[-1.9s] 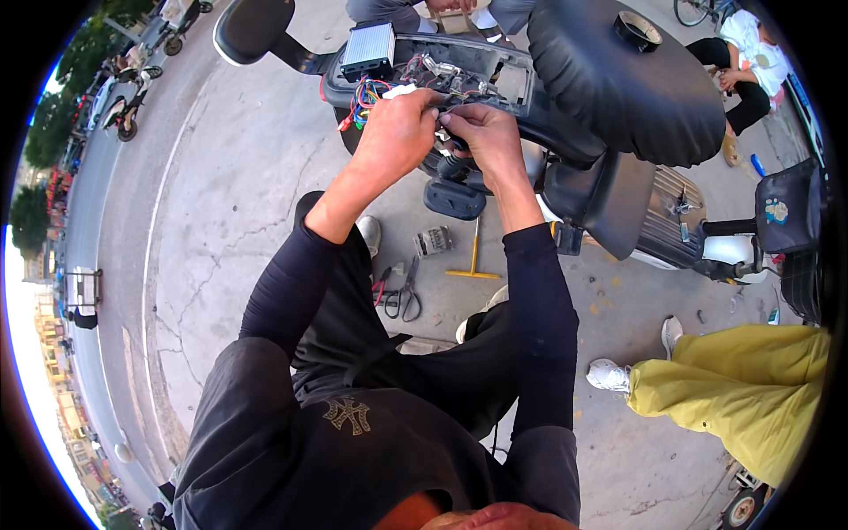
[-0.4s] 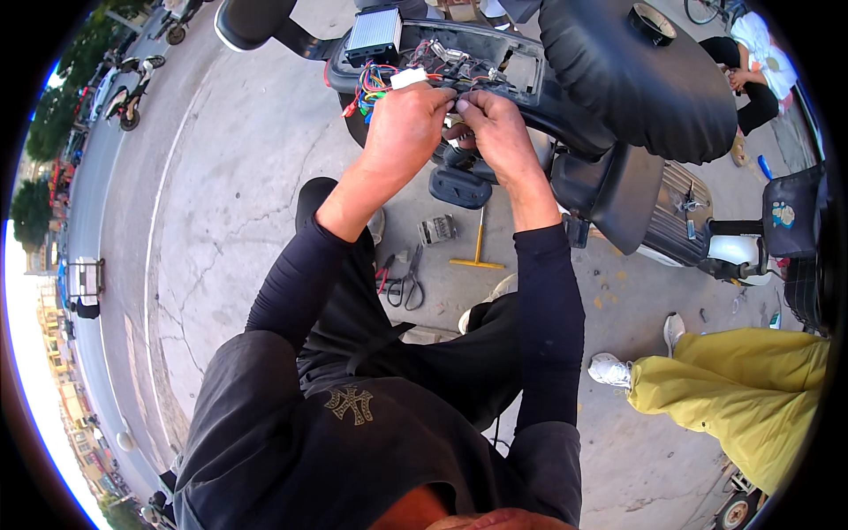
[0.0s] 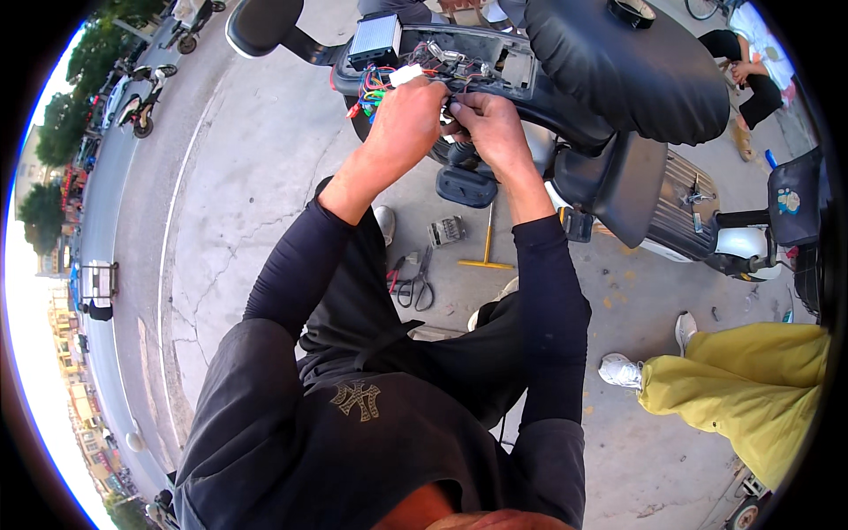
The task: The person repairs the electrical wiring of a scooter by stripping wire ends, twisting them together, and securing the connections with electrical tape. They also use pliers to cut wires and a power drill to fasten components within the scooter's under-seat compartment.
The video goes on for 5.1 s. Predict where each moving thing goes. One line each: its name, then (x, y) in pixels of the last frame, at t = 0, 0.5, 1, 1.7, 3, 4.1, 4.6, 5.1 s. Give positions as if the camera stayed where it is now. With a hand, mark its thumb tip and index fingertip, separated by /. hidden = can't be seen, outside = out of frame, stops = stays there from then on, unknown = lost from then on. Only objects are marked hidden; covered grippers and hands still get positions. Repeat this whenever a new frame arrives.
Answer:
bundle of colored wires with connectors: (407, 79) (439, 91) (444, 87) (416, 69) (404, 75) stops
right hand: (453, 105)/(445, 108) (452, 102)/(452, 104) (454, 96)/(448, 109) (453, 94)/(449, 110) (450, 94)/(445, 105) (450, 98)/(449, 112) (457, 94)/(448, 109) (461, 77)/(447, 101)

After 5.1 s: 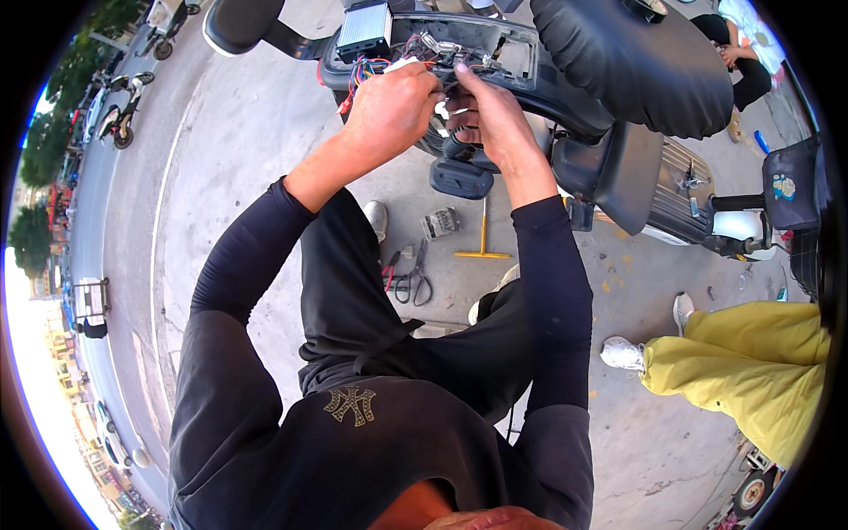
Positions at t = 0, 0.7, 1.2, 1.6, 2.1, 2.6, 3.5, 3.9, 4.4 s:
roll of black electrical tape: (647, 8) (647, 8) (647, 8) (647, 8) (669, 36) (636, 52) outside outside outside
strip of black electrical tape: hidden hidden hidden hidden hidden hidden (641, 63) (667, 54) (667, 73)
bundle of colored wires with connectors: (408, 66) (409, 73) (411, 70) (404, 77) (394, 86) stops
left hand: (437, 96)/(433, 90) (431, 102)/(432, 99) (434, 103)/(434, 95) (498, 53)/(513, 33) (639, 38)/(650, 30) (604, 99)/(617, 76) outside outside (572, 5)/outside
right hand: (461, 67)/(445, 92) (452, 86)/(447, 107) (449, 83)/(447, 103) (537, 59)/(536, 72) (665, 83)/(691, 75) (663, 95)/(683, 100) (682, 113)/(713, 125) (691, 135)/(731, 146) (657, 86)/(747, 73)

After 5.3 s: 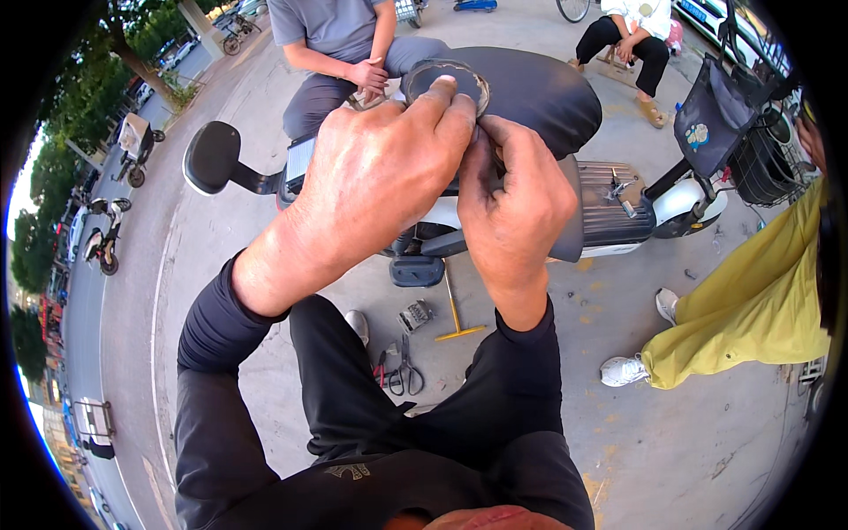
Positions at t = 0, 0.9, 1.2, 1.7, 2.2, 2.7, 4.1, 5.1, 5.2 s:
roll of black electrical tape: (447, 87) (492, 64) stops
strip of black electrical tape: (488, 148) (568, 127) (415, 188) (330, 341) (328, 277) (359, 226) (408, 202) (387, 194) (388, 195)
left hand: (417, 142)/(465, 97) (491, 70)/(498, 53) (386, 189)/(411, 145) (310, 349)/(314, 328) (324, 282)/(318, 279) (340, 239)/(343, 210) (365, 219)/(365, 208) (370, 220)/(370, 195) (371, 219)/(371, 194)
right hand: (476, 137)/(488, 132) (576, 122)/(571, 109) (424, 187)/(422, 136) (333, 335)/(310, 329) (327, 280)/(332, 271) (366, 228)/(366, 229) (409, 189)/(403, 196) (395, 188)/(389, 189) (397, 187)/(391, 188)

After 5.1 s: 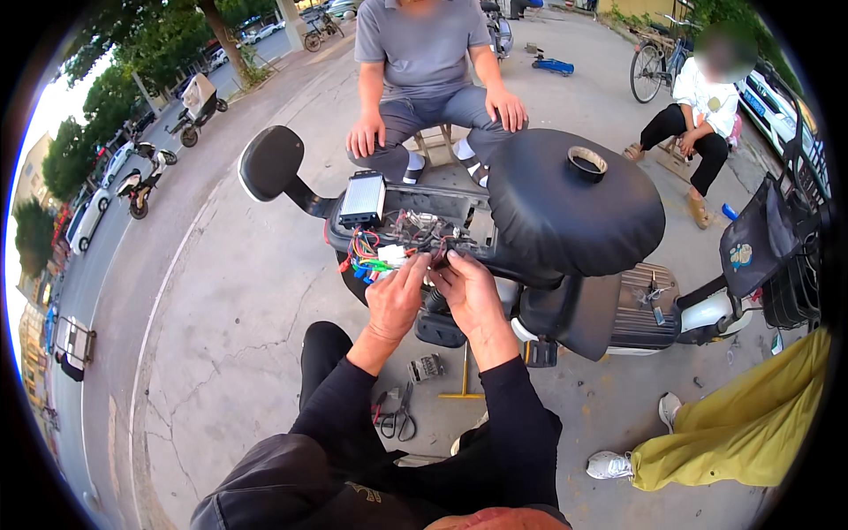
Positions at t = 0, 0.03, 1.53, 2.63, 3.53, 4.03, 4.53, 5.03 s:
strip of black electrical tape: (447, 257) (447, 258) (460, 245) (432, 252) (433, 263) hidden hidden hidden
bundle of colored wires with connectors: (394, 257) (395, 257) (403, 244) (403, 239) (399, 251) (399, 244) (402, 232) (424, 260)
left hand: (422, 277)/(430, 254) (423, 276)/(431, 253) (425, 256)/(431, 246) (422, 260)/(423, 242) (422, 271)/(425, 260) (430, 264)/(429, 257) (425, 254)/(424, 253) (425, 252)/(423, 252)
right hand: (456, 254)/(450, 253) (458, 254)/(452, 252) (469, 241)/(456, 240) (437, 255)/(433, 257) (439, 261)/(430, 266) (438, 258)/(430, 267) (435, 256)/(428, 257) (436, 259)/(429, 264)

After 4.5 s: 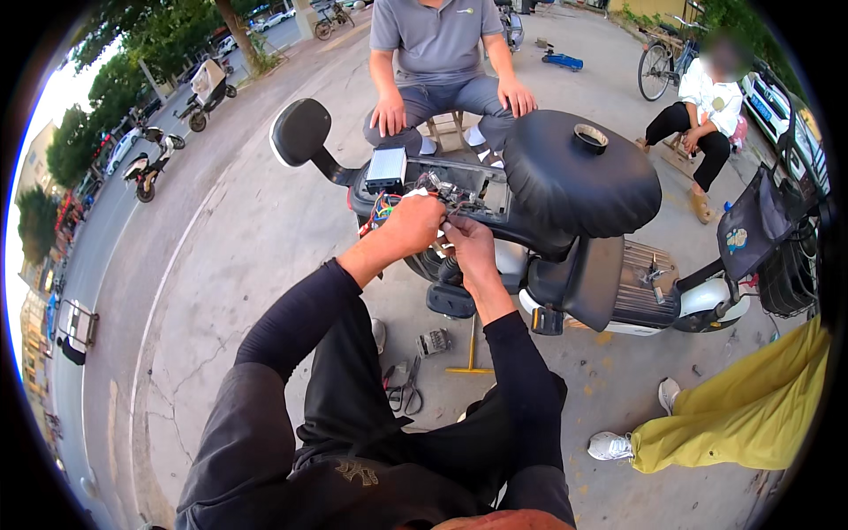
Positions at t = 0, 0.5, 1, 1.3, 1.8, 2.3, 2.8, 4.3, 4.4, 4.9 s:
bundle of colored wires with connectors: (419, 196) (438, 222) (442, 222) (443, 222) stops
right hand: (448, 222)/(440, 223) (448, 224)/(442, 229) (451, 221)/(445, 229) (451, 220)/(445, 227) (448, 216)/(443, 224) (450, 222)/(445, 230) (453, 219)/(448, 228) (445, 211)/(444, 229) (445, 213)/(443, 229) (463, 212)/(450, 224)

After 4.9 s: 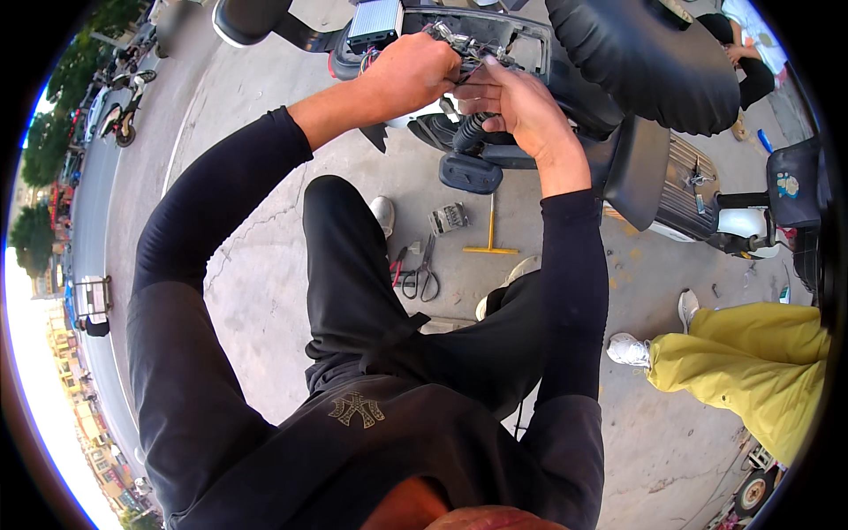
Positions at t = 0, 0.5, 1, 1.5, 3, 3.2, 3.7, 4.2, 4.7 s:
roll of black electrical tape: (668, 12) (668, 12) (668, 12) (693, 50) (542, 78) (536, 87) (533, 54) (520, 54) (518, 64)
bundle of colored wires with connectors: (458, 72) (453, 77) (376, 56) stops
left hand: (448, 85)/(445, 78) (441, 91)/(434, 85) (563, 13)/(572, 2) (669, 46)/(662, 36) (548, 101)/(575, 70) (552, 106)/(555, 100) (526, 84)/(531, 75) (514, 96)/(538, 80) (511, 107)/(521, 90)
right hand: (484, 67)/(467, 83) (452, 73)/(447, 94) (539, 86)/(537, 107) (695, 104)/(718, 100) (576, 120)/(577, 95) (588, 97)/(596, 62) (568, 89)/(585, 71) (560, 102)/(582, 86) (559, 97)/(558, 89)

